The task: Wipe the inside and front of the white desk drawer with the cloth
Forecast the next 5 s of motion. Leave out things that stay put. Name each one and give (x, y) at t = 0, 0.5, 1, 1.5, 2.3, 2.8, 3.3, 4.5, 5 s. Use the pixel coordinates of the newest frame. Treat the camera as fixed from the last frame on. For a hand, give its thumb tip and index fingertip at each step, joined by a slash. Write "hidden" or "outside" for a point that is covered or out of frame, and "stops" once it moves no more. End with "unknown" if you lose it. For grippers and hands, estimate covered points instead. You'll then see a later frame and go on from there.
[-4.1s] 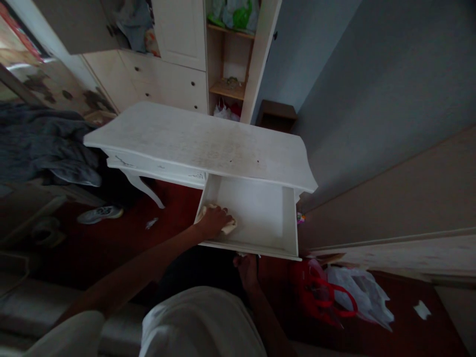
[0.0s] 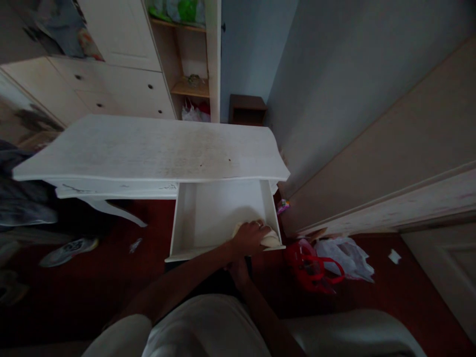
cream cleaning cloth: (259, 235) (266, 224) (261, 204) (254, 212) (249, 226) (230, 197) (195, 157) (188, 154) (189, 154)
white desk drawer: (225, 216) (224, 218) (224, 219) (222, 220) (225, 218) (228, 219) (227, 219) (229, 213) (231, 203)
left hand: (269, 247)/(269, 231) (282, 214)/(270, 213) (270, 182)/(266, 189) (257, 197)/(255, 189) (259, 234)/(263, 226) (227, 188)/(230, 170) (198, 153)/(190, 136) (187, 154)/(168, 140) (187, 154)/(168, 140)
right hand: (233, 249)/(227, 255) (233, 251)/(226, 256) (233, 252)/(226, 256) (233, 252)/(227, 259) (233, 252)/(226, 257) (234, 251)/(226, 258) (233, 250)/(225, 259) (233, 242)/(226, 251) (235, 223)/(226, 228)

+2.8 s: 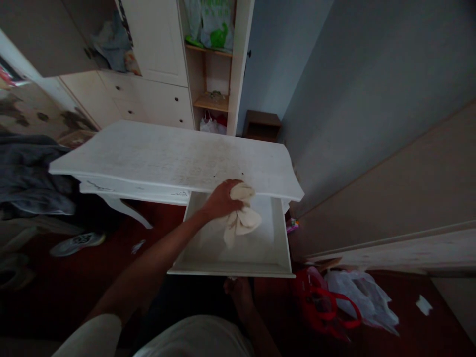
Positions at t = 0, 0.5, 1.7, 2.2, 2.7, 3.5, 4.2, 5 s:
cream cleaning cloth: (241, 212) (210, 168) (203, 164) (205, 164) (204, 164) (203, 164) (200, 169) (200, 205)
white desk drawer: (234, 234) (233, 234) (236, 228) (239, 217) (239, 205) (240, 200) stops
left hand: (239, 203)/(243, 184) (213, 165)/(208, 147) (203, 164)/(187, 149) (202, 164)/(187, 150) (201, 163)/(186, 150) (201, 163)/(187, 150) (197, 172)/(189, 152) (196, 212)/(196, 195)
right hand: (238, 271)/(229, 278) (237, 270)/(228, 278) (239, 261)/(230, 271) (242, 239)/(232, 244) (243, 213)/(232, 216) (243, 199)/(235, 200) (241, 198)/(236, 204) (281, 183)/(280, 184)

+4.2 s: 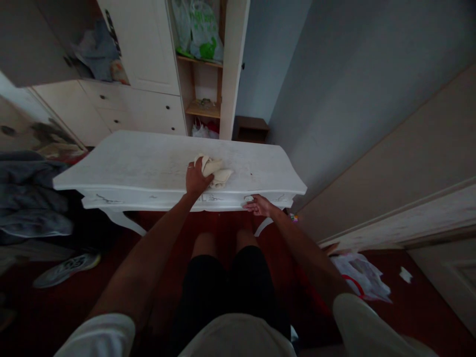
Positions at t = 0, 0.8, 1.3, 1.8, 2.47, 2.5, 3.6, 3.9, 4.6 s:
cream cleaning cloth: (213, 172) (216, 206) (225, 206) (241, 207) (271, 209) (271, 207) (266, 207) (274, 212) (280, 208)
left hand: (211, 175)/(201, 156) (213, 213)/(212, 197) (225, 208)/(214, 193) (240, 212)/(239, 195) (268, 214)/(263, 195) (269, 213)/(265, 194) (262, 206)/(252, 193) (274, 211)/(261, 194) (283, 203)/(287, 196)
right hand: (251, 196)/(247, 202) (285, 179)/(285, 180) (288, 177)/(287, 178) stops

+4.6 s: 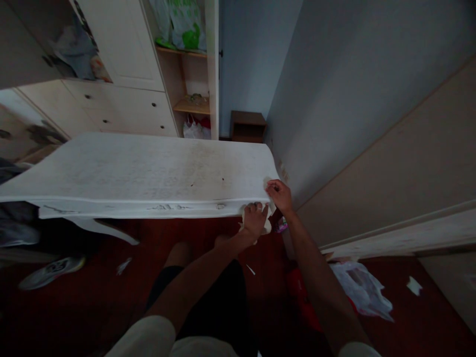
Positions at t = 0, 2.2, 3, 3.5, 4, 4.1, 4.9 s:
cream cleaning cloth: (258, 219) hidden (221, 176) (217, 173) (216, 176) (225, 176) (252, 171)
right hand: (268, 186)/(267, 185) (269, 186)/(268, 185) (268, 178)/(267, 187) (216, 175)/(223, 156) (221, 178)/(217, 166) (229, 175)/(227, 164) (258, 172)/(265, 164)

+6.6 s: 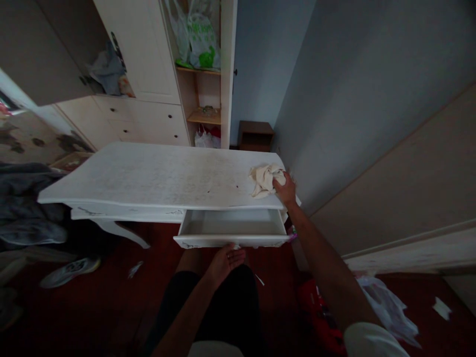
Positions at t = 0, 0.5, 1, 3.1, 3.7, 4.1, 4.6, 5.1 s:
cream cleaning cloth: (266, 179) (266, 180) (265, 179) (236, 230) (203, 234) (199, 261) (213, 264) (255, 250)
white desk drawer: (233, 226) (233, 237) (235, 246) (236, 247) (237, 248) (238, 247) (236, 247) (235, 249)
left hand: (233, 245)/(236, 248) (233, 264)/(237, 272) (237, 285)/(241, 291) (237, 294)/(239, 298) (239, 293)/(240, 298) (238, 295)/(240, 298) stops
right hand: (273, 178)/(279, 171) (273, 178)/(280, 171) (272, 179)/(279, 172) (232, 210)/(242, 208) (194, 231)/(197, 222) (190, 268)/(192, 257) (215, 276)/(213, 267) (252, 253)/(259, 244)

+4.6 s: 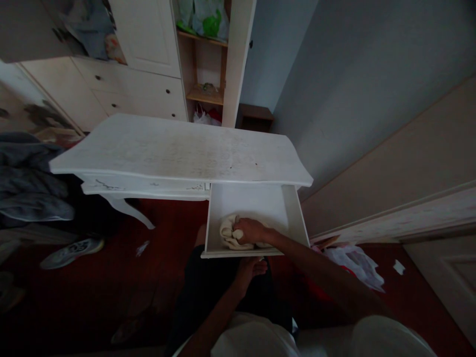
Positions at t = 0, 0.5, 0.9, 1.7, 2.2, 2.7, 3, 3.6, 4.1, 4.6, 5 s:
cream cleaning cloth: (236, 232) (271, 220) (274, 209) (239, 210) (223, 219) (223, 218) (220, 225) (227, 232) (262, 234) (280, 231) (273, 204)
right hand: (239, 241)/(235, 235) (269, 222)/(274, 216) (271, 198)/(276, 195) (234, 190)/(235, 187) (216, 202)/(214, 186) (216, 203)/(211, 184) (213, 227)/(201, 213) (230, 247)/(215, 253) (272, 246)/(261, 251) (288, 233)/(281, 235) (274, 205)/(271, 205)

